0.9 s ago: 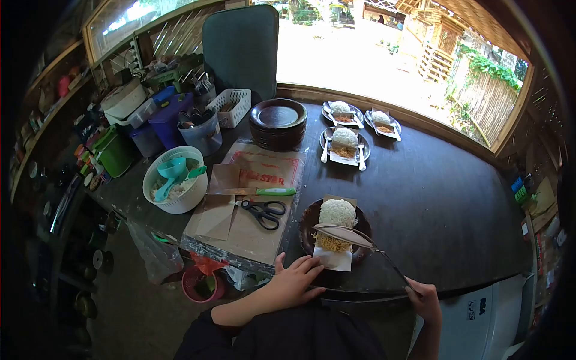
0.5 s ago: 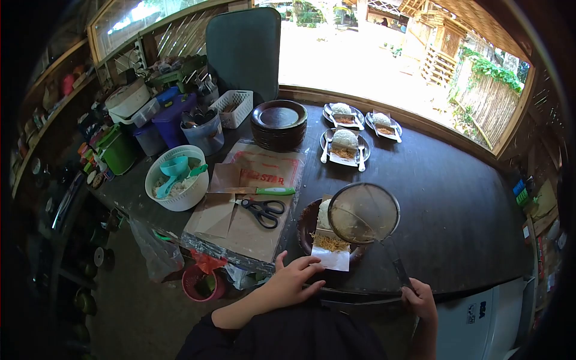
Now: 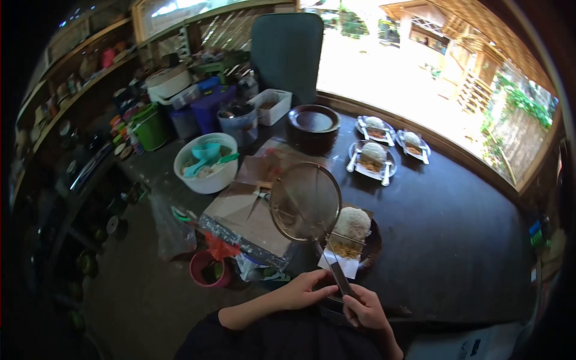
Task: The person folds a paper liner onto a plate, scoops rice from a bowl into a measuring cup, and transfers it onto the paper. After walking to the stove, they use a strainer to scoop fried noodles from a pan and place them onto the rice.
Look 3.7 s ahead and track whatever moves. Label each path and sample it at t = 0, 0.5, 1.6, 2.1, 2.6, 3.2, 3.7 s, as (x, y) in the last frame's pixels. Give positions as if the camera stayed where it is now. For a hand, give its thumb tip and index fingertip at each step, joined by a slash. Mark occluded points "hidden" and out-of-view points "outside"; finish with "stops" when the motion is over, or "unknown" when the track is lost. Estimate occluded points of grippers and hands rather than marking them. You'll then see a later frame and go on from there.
metal mesh strainer with long handle: (307, 207) (163, 242) (67, 237) (70, 200) (72, 172) (92, 137) (106, 131)
left hand: (335, 290)/(340, 282) (229, 297)/(243, 291) (84, 257)/(90, 253) (80, 214)/(85, 214) (76, 189)/(79, 191) (91, 153)/(93, 155) (106, 144)/(108, 146)
right hand: (346, 300)/(339, 291) (229, 308)/(230, 310) (92, 263)/(92, 266) (82, 221)/(83, 224) (75, 197)/(75, 198) (90, 160)/(90, 163) (102, 145)/(102, 149)

